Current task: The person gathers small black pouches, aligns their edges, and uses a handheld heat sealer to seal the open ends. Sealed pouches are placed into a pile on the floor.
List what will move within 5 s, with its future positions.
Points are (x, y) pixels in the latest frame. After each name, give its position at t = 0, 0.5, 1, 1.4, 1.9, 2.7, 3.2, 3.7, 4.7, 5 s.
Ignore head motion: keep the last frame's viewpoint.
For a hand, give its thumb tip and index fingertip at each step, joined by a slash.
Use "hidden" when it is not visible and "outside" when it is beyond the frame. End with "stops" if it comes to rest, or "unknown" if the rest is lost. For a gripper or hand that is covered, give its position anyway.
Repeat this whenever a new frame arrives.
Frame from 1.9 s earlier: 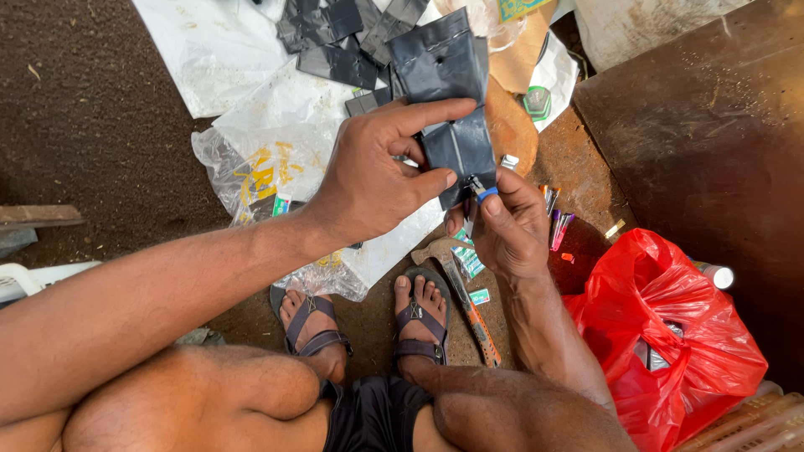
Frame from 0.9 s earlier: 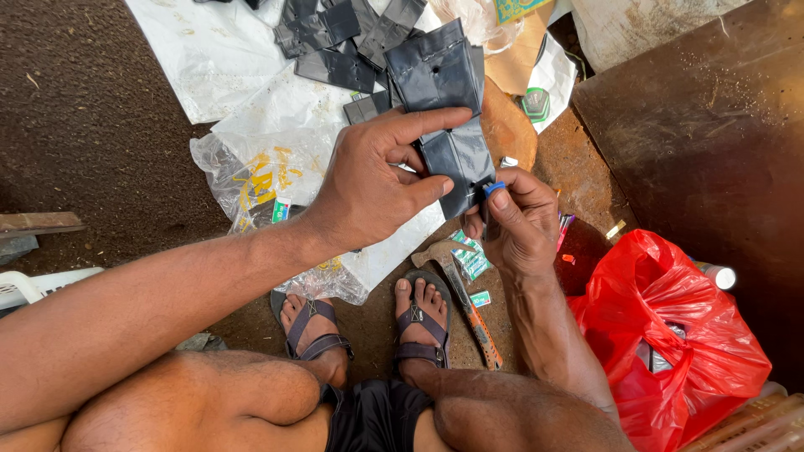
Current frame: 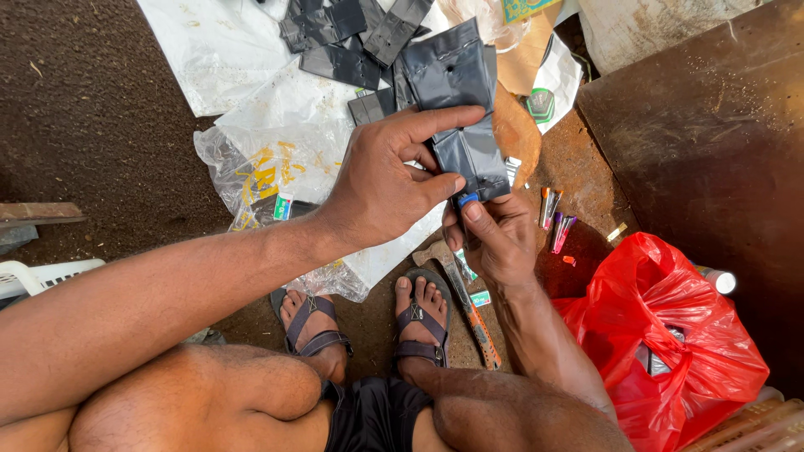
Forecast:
stack of black plastic pouches: (460, 110) (445, 124) (433, 127) (434, 130) (439, 123) (435, 114) (440, 113) (440, 116) (450, 116) (449, 119)
small metal stapler with blue tips: (466, 212) (546, 203) (507, 202) (511, 207) (526, 196) (466, 208) (466, 201) (481, 201) (460, 216) (459, 216)
left hand: (459, 179)/(477, 114) (457, 155)/(464, 146) (415, 112)/(391, 12) (411, 126)/(447, 111) (449, 171)/(457, 100) (443, 164)/(451, 90) (450, 169)/(455, 94) (448, 170)/(456, 93) (458, 174)/(469, 100) (457, 172)/(468, 99)
right hand: (474, 208)/(461, 192) (495, 191)/(507, 167) (456, 198)/(470, 192) (470, 187)/(471, 190) (492, 178)/(490, 185) (477, 201)/(455, 185) (474, 196)/(459, 187) (494, 194)/(473, 181) (475, 212)/(452, 196) (471, 210)/(451, 198)

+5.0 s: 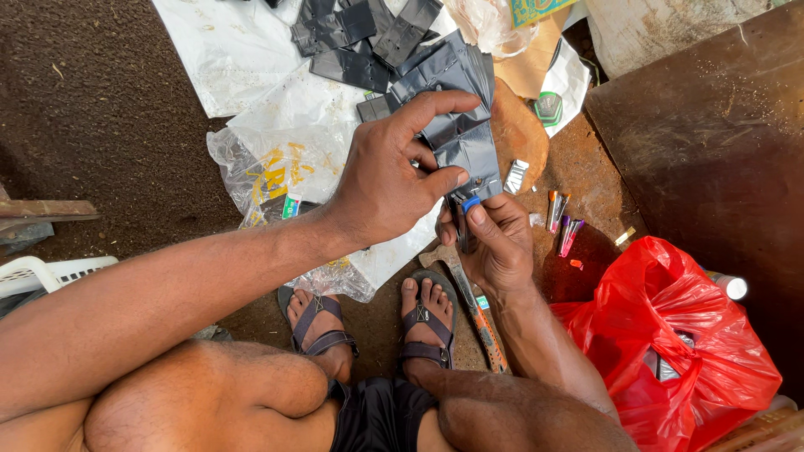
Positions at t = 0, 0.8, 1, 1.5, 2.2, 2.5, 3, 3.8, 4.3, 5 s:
stack of black plastic pouches: (457, 119) (452, 133) (446, 137) (441, 140) (443, 132) (435, 110) (446, 114) (450, 116) stops
small metal stapler with blue tips: (465, 216) (548, 208) (511, 199) (507, 202) (535, 196) (493, 205) (473, 211) (484, 211) (493, 201) (470, 217)
left hand: (464, 172)/(476, 99) (465, 160)/(473, 129) (444, 132)/(436, 64) (415, 117)/(450, 120) (453, 174)/(461, 110) (443, 153)/(446, 84) (453, 164)/(462, 95) (458, 168)/(465, 98) (457, 172)/(462, 102) (462, 167)/(471, 99)
right hand: (477, 211)/(458, 198) (501, 192)/(507, 164) (455, 199)/(485, 183) (465, 194)/(470, 193) (487, 193)/(497, 190) (515, 199)/(486, 174) (487, 200)/(463, 174) (501, 199)/(477, 185) (509, 190)/(490, 181) (485, 208)/(462, 196)

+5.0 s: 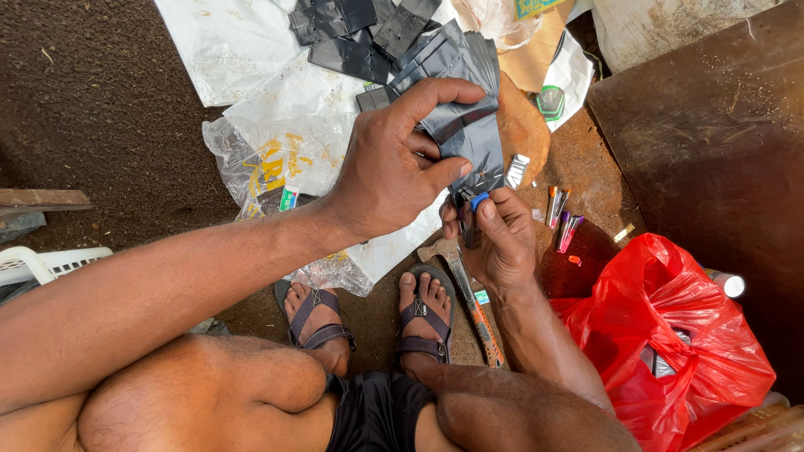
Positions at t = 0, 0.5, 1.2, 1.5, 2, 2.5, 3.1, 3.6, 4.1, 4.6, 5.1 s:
stack of black plastic pouches: (460, 110) (460, 115) (445, 121) (442, 127) (434, 50) outside outside outside outside outside outside
small metal stapler with blue tips: (472, 213) (467, 211) (509, 189) (516, 184) (543, 90) (501, 44) (496, 46) (487, 103) (441, 142) (436, 130) (442, 122)
left hand: (466, 163)/(478, 93) (466, 166)/(476, 99) (440, 112)/(434, 57) (418, 111)/(457, 103) (438, 81)/(440, 24) (394, 39)/outside (392, 46)/outside (389, 25)/outside (382, 51)/outside (389, 53)/outside (395, 54)/outside
right hand: (488, 205)/(465, 192) (479, 203)/(466, 188) (455, 184)/(478, 186) (479, 169)/(479, 175) (497, 94)/(494, 105) (451, 46)/(452, 56) (447, 41)/(452, 51) (505, 97)/(472, 72) (469, 130)/(436, 110) (454, 116)/(420, 88) (460, 107)/(433, 93)

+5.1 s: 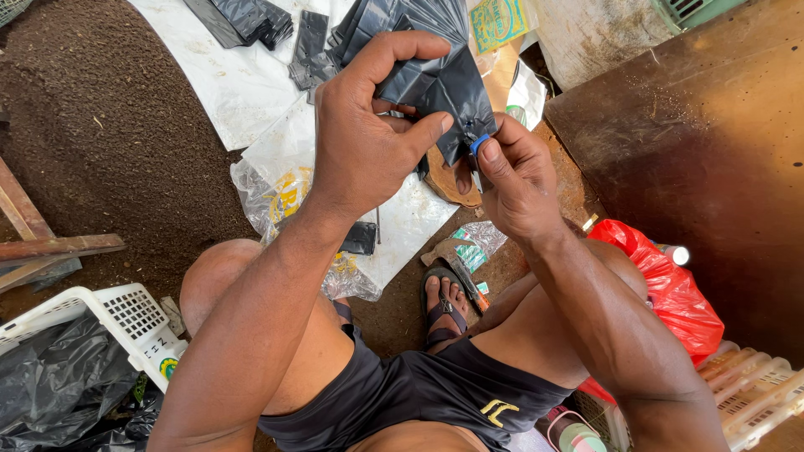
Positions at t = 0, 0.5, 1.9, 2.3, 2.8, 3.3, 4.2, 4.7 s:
stack of black plastic pouches: (430, 69) (424, 73) (424, 68) (431, 74) (425, 103) (453, 111) (471, 133) (410, 91)
small metal stapler with blue tips: (476, 156) (489, 150) (465, 160) (524, 142) (515, 132) (518, 119) (542, 100) (534, 113)
left hand: (449, 112)/(444, 52) (445, 121)/(436, 56) (451, 115)/(437, 51) (442, 118)/(439, 52) (415, 70)/(407, 38) (445, 89)/outside (477, 163)/(499, 147) (429, 95)/(438, 58)
right hand: (493, 145)/(465, 135) (510, 133)/(480, 126) (480, 150)/(458, 144) (482, 151)/(482, 132) (458, 148)/(482, 130) (466, 129)/(497, 71) (496, 99)/(504, 88) (472, 122)/(489, 109)

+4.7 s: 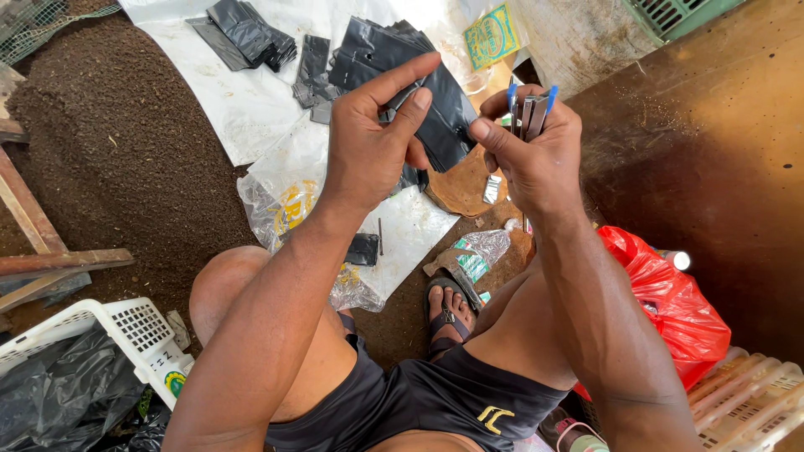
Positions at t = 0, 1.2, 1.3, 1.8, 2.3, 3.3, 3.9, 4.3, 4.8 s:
stack of black plastic pouches: (412, 94) (422, 96) (420, 91) (398, 65) (382, 58) (390, 61) stops
small metal stapler with blue tips: (530, 113) (520, 112) (514, 115) (506, 118) (461, 151) (457, 142) (466, 142) (473, 136) (470, 135)
left hand: (430, 97)/(438, 62) (446, 116)/(452, 71) (444, 112)/(452, 71) (437, 112)/(428, 43) (423, 106)/(414, 30) (432, 112)/(425, 45) (430, 115)/(425, 38) (431, 115)/(429, 44) (430, 114)/(424, 44)
right hand: (472, 122)/(487, 111) (493, 112)/(481, 120) (492, 115)/(476, 125) (482, 116)/(477, 119) (477, 135)/(441, 125) (468, 134)/(444, 121) (480, 134)/(454, 123) (487, 125)/(463, 114) (483, 122)/(461, 112)

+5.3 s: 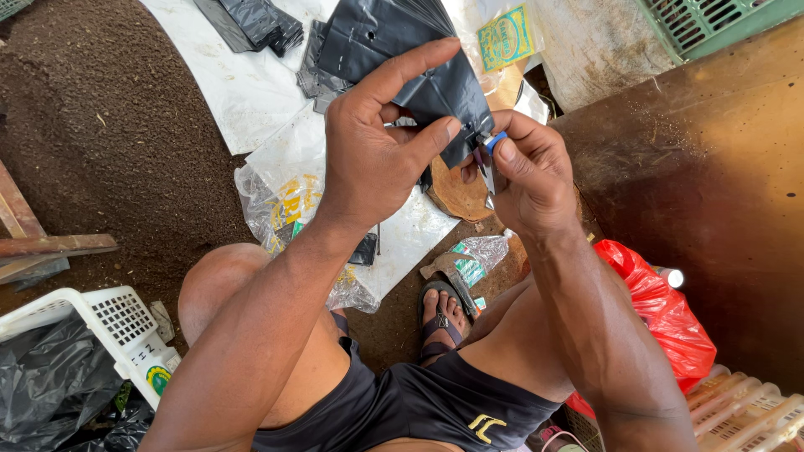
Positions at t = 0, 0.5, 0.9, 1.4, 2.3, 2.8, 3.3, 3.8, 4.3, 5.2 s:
stack of black plastic pouches: (417, 69) (425, 69) (430, 71) (444, 95) (451, 96) (405, 66) (418, 74) stops
small metal stapler with blue tips: (487, 157) (469, 165) (479, 171) (550, 135) (554, 131) (501, 148) (483, 155) (482, 149) (500, 144) (497, 153)
left hand: (454, 123)/(455, 46) (461, 122)/(457, 56) (464, 125)/(459, 56) (442, 91)/(459, 110) (431, 111)/(466, 87) (432, 112)/(422, 48) (445, 118)/(444, 56) stops
right hand: (504, 146)/(478, 135) (482, 159)/(457, 142) (485, 165)/(470, 151) (482, 148)/(509, 118) (520, 117)/(513, 127) (520, 126)/(487, 124) (501, 140)/(465, 132) (496, 134)/(473, 132) (521, 125)/(489, 123) (516, 133)/(480, 129)

